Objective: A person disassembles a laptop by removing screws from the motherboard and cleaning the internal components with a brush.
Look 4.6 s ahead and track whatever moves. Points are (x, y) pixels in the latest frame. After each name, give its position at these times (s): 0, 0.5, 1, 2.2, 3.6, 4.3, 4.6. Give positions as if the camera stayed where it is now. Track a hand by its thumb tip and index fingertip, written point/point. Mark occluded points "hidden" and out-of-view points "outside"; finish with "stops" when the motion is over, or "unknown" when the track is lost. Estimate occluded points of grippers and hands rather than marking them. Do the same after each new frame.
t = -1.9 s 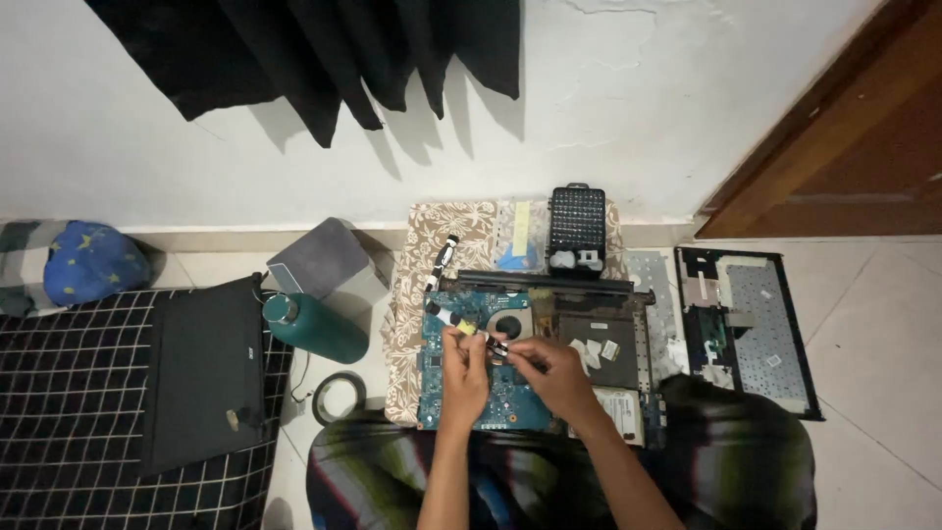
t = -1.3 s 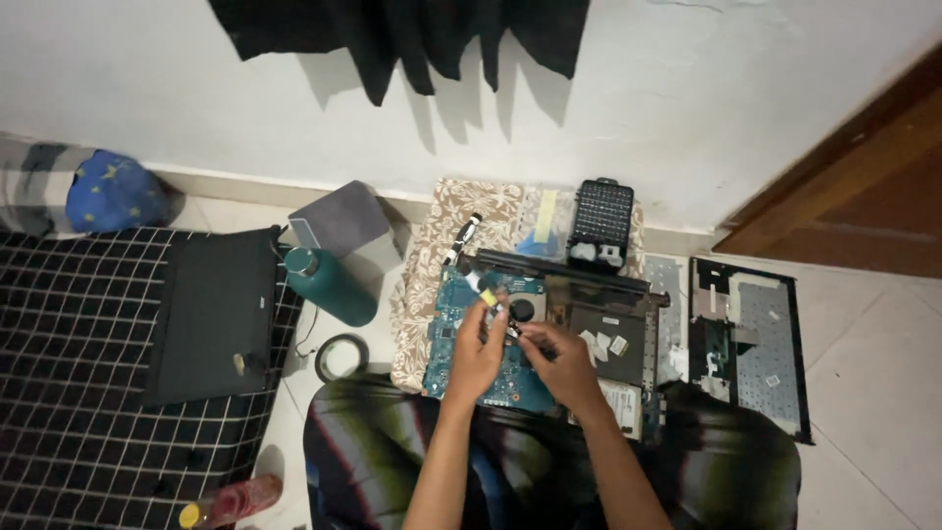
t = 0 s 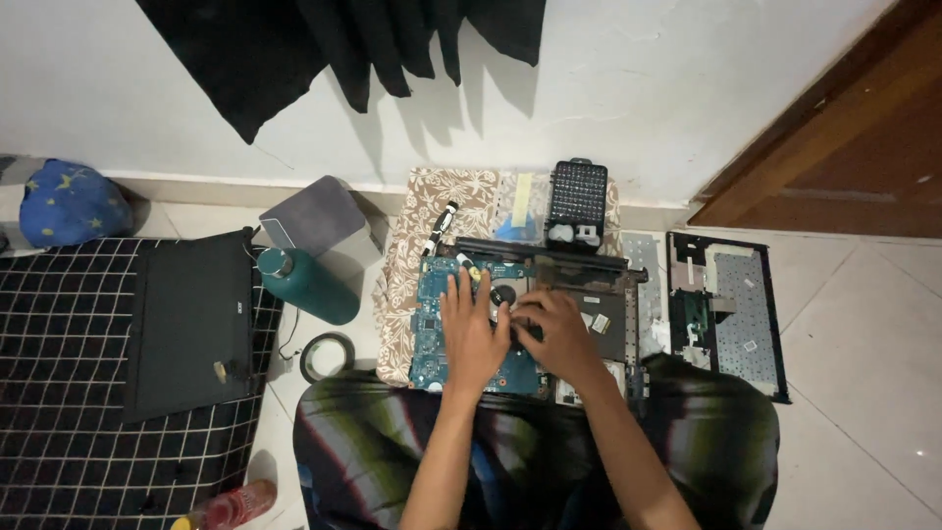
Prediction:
screwdriver with yellow label: (483, 283) (483, 283) (483, 283) (487, 277) (494, 253) stops
left hand: (506, 306)/(487, 274) (510, 305)/(481, 269) (510, 303)/(481, 266) (500, 297)/(490, 264) (500, 267)/(486, 242) (488, 270)/(501, 262) (498, 269)/(503, 260)
right hand: (518, 328)/(511, 315) (510, 329)/(509, 287) (514, 324)/(512, 286) (512, 326)/(506, 313) (508, 271)/(504, 266) (507, 282)/(507, 271) (511, 279)/(509, 271)

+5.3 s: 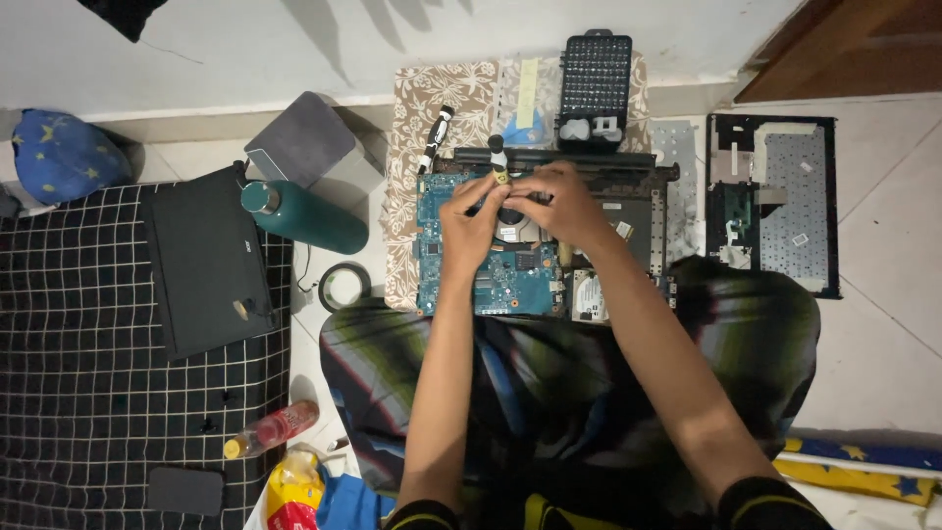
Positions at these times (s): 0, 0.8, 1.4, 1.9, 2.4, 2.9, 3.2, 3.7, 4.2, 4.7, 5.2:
screwdriver with yellow label: (500, 174) (505, 174) (442, 164) (458, 161) (474, 167) (469, 168) (469, 169) (466, 163) (479, 179) (479, 167) (479, 168)
left hand: (507, 188)/(499, 168) (511, 191)/(503, 175) (460, 177)/(454, 164) (467, 175)/(457, 158) (477, 177)/(469, 161) (477, 181)/(471, 168) (477, 180)/(471, 169) (477, 174)/(466, 162) (491, 186)/(480, 173) stops
right hand: (509, 205)/(511, 191) (510, 207)/(512, 193) (527, 176)/(511, 171) (525, 173)/(509, 173) (539, 146)/(518, 148) (539, 180)/(522, 183) (535, 185)/(524, 176) (534, 175)/(528, 175) (532, 179)/(523, 177) (530, 186)/(524, 181) (529, 187)/(524, 184)

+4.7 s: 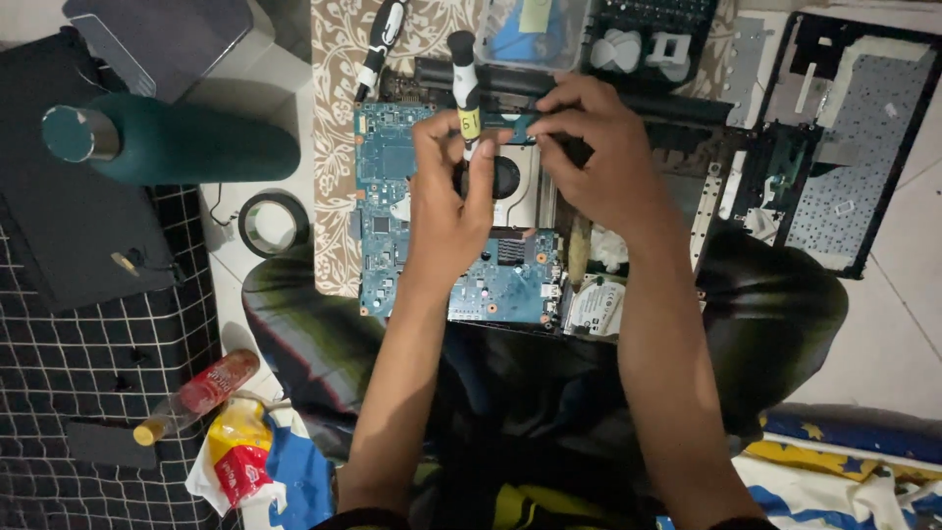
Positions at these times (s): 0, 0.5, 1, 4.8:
right hand: (542, 146)/(535, 139) (540, 146)/(533, 140) (549, 156)/(533, 145) (695, 365)/(684, 355)

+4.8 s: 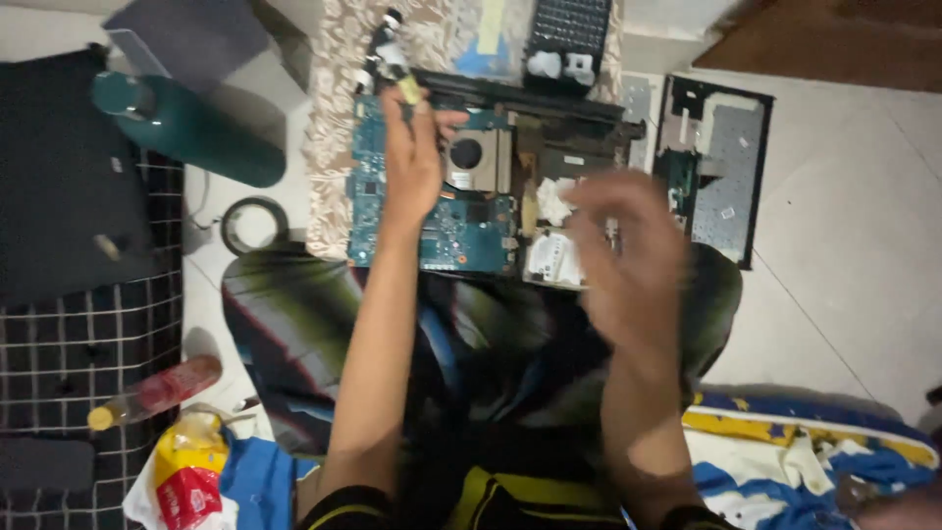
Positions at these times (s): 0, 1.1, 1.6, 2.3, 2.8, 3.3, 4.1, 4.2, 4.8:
screwdriver with yellow label: (409, 90) (407, 91) (412, 92) (414, 89) (405, 85) (414, 82) (410, 91) (408, 89) (427, 98)
wooden-handled brush: (528, 199) (527, 138) (507, 131) (517, 134) (543, 109) (509, 130) (512, 118) (510, 120) (505, 127)
left hand: (421, 107)/(426, 95) (411, 104)/(427, 101) (412, 105)/(429, 102) (414, 104)/(431, 97) (414, 101)/(418, 77) (434, 98)/(412, 73) (425, 103)/(414, 77) (423, 102)/(414, 79) (436, 109)/(436, 89)
right hand: (590, 224)/(580, 212) (555, 120)/(540, 128) (531, 97)/(516, 119) (534, 88)/(522, 120) (569, 75)/(546, 95) (532, 79)/(511, 106) (544, 79)/(522, 101) (543, 80)/(521, 102) (540, 87)/(519, 112)

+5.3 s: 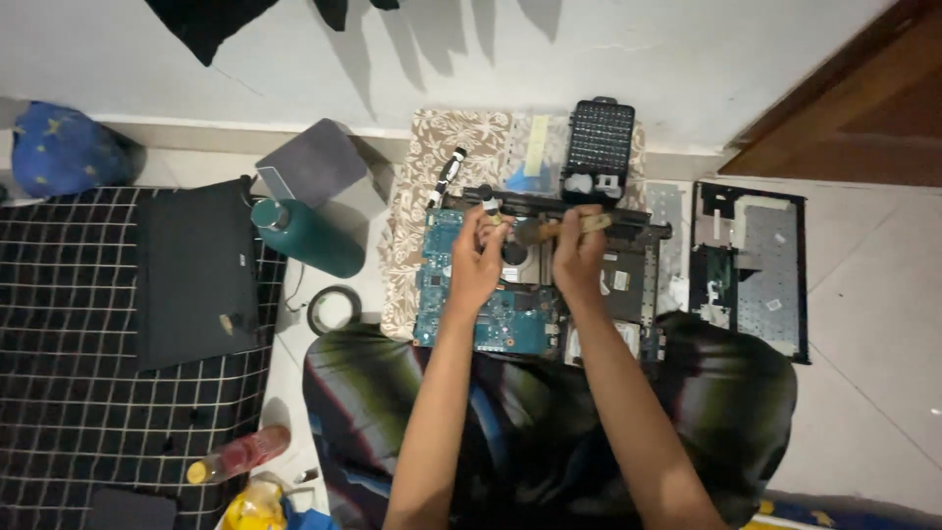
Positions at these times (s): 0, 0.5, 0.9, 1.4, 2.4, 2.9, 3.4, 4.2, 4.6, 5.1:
wooden-handled brush: (556, 228) (554, 239) (551, 243) (552, 244) (554, 242) (553, 242) (557, 233) (549, 244) (551, 248) (573, 235)
right hand: (572, 213)/(559, 222) (581, 211)/(561, 228) (578, 213)/(559, 232) (576, 211)/(560, 233) (581, 209)/(562, 228) (580, 210)/(561, 229) (581, 212)/(563, 229) (579, 211)/(561, 232) (579, 213)/(561, 236) (592, 207)/(575, 221)

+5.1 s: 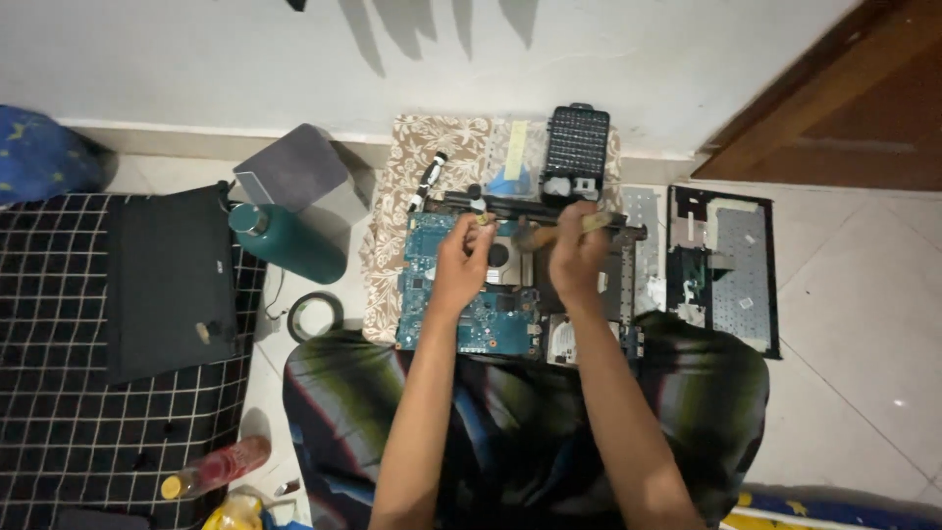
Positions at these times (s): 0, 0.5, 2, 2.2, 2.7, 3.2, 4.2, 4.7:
screwdriver with yellow label: (483, 218) (481, 212) (465, 202) (462, 204) (445, 223) (447, 225) (434, 238) (434, 238)
wooden-handled brush: (559, 233) (661, 234) (557, 267) (557, 267) (557, 267) (557, 267) (547, 260) (580, 231)
crumpled white tissue: hidden hidden (662, 273) (683, 267) (538, 290) stops
small white square component: (600, 278) (600, 278) (600, 278) (600, 278) (603, 275) (606, 272) (494, 215) (500, 222)
left hand: (489, 228)/(495, 221) (489, 223)/(494, 215) (480, 219)/(463, 197) (472, 216)/(465, 195) (451, 237)/(445, 219) (458, 250)/(458, 229) (492, 226)/(492, 205) (493, 230)/(497, 207)
right hand: (577, 206)/(561, 220) (703, 211)/(675, 223) (653, 276)/(665, 270) (662, 270)/(691, 267) (596, 285)/(592, 263) (607, 277)/(614, 266) (531, 250)/(545, 253) (583, 234)/(592, 231)

